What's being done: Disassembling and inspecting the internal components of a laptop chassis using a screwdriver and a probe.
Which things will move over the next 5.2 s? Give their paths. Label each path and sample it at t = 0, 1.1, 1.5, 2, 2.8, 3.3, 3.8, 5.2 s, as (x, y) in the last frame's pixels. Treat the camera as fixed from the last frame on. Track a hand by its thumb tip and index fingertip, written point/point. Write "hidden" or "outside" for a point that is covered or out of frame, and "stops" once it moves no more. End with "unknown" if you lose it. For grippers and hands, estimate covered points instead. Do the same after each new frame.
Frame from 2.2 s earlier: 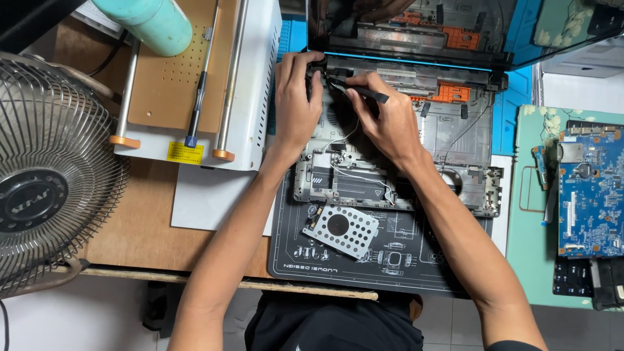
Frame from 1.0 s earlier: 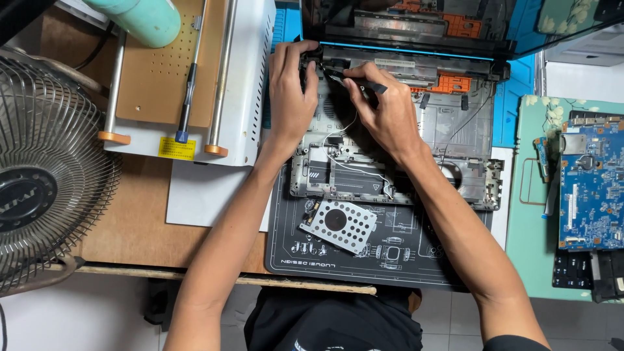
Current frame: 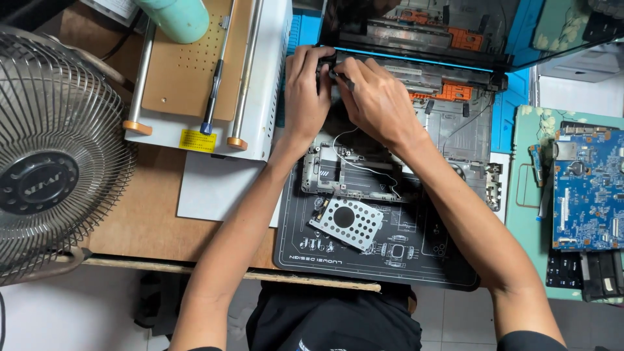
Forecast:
black metal probe tool: (343, 78) (417, 107) (389, 110) (378, 121) (378, 145) (400, 156) (379, 145) (378, 156)
thin white wire: (343, 159) (343, 159) (348, 162) (362, 152) (383, 148) (345, 149) (343, 148) (340, 151)
left hand: (324, 67)/(332, 53) (347, 86)/(353, 87) (343, 92)/(357, 82) (341, 96)/(353, 85) (341, 97)/(353, 85) (341, 96)/(353, 86) (341, 97)/(353, 86) (348, 94)/(350, 89)
right hand: (344, 78)/(344, 72) (410, 104)/(405, 94) (386, 120)/(377, 112) (372, 121)/(370, 113) (379, 127)/(370, 114) (389, 122)/(403, 140) (382, 128)/(368, 118) (377, 124)/(371, 131)

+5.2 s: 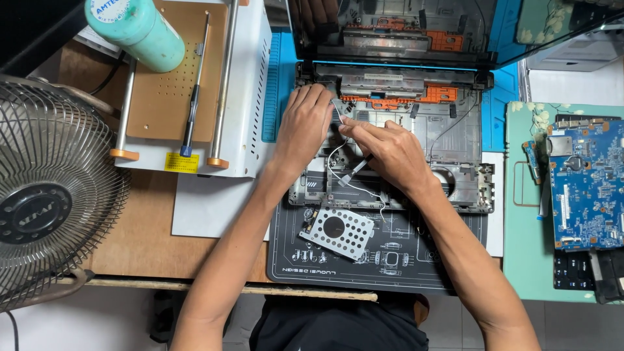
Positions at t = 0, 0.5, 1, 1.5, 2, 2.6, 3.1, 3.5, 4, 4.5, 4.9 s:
left hand: (330, 105)/(332, 100) (333, 106)/(334, 99) (332, 106)/(334, 98) (333, 109)/(336, 99) (319, 109)/(331, 81) (317, 112)/(332, 96) (321, 115)/(335, 106) stops
right hand: (358, 133)/(352, 140) (359, 132)/(354, 137) (359, 131)/(352, 134) (358, 133)/(353, 133) (363, 131)/(358, 127) (360, 135)/(355, 133) stops

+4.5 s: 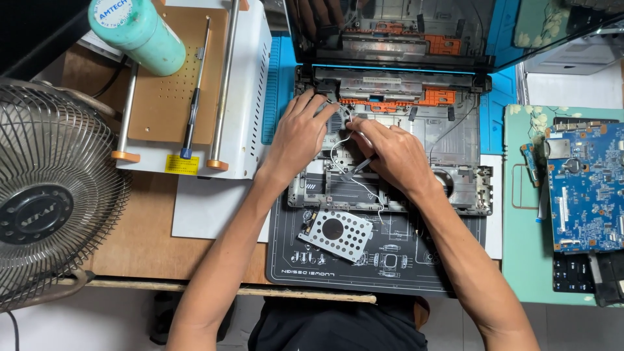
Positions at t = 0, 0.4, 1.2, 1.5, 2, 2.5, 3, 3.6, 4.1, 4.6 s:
black metal probe tool: (364, 164) (363, 164) (363, 164) (363, 163) (363, 162) (370, 140) (390, 125) (376, 126) (375, 126) (383, 128)
right hand: (357, 135)/(352, 131) (357, 136)/(353, 133) (357, 134)/(354, 132) (358, 134)/(354, 133) (357, 135)/(350, 132) (363, 146)/(357, 133) (379, 119)/(374, 116) (367, 124)/(364, 121) (366, 125)/(361, 123) (371, 122)/(366, 120)

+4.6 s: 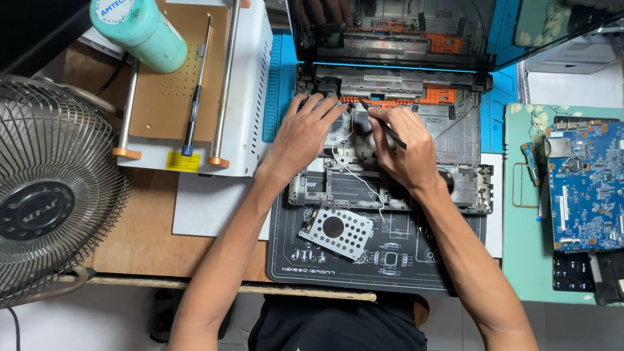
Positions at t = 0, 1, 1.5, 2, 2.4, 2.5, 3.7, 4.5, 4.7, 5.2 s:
left hand: (326, 119)/(342, 111) (326, 120)/(343, 112) (326, 120)/(342, 112) (326, 120)/(343, 112) (325, 121)/(342, 112) (325, 121)/(343, 112) (326, 117)/(347, 105) (342, 138)/(348, 128) (347, 139)/(348, 134) (346, 139)/(343, 140)

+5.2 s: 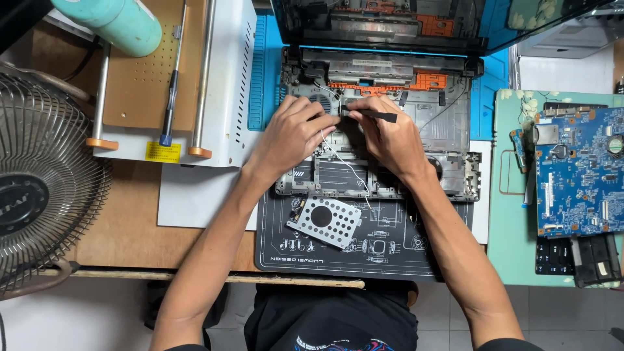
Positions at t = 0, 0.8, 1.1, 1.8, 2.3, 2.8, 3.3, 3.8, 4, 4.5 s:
thin white wire: (325, 146) (326, 147) (326, 145) (321, 149) (315, 150) (315, 153) (314, 135) (310, 133) (307, 131) (316, 128)
left hand: (334, 127)/(331, 127) (332, 125)/(328, 128) (333, 126)/(328, 129) (347, 139)/(339, 131) (329, 133)/(334, 124) (329, 118)/(339, 107) (327, 131)/(336, 119) (320, 119)/(326, 116) (327, 123)/(333, 118) (314, 118)/(322, 111)

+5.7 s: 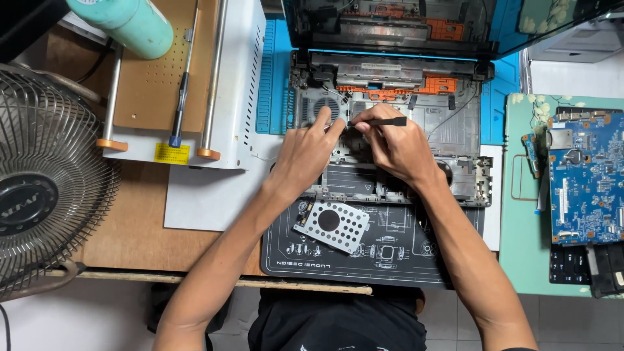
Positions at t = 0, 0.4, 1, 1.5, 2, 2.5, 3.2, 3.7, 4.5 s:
left hand: (327, 137)/(339, 133) (324, 140)/(339, 132) (331, 136)/(338, 131) (335, 134)/(338, 136) (334, 133)/(337, 135) (334, 136)/(334, 137) (337, 138)/(337, 141) (333, 141)/(338, 139) (328, 136)/(326, 140)

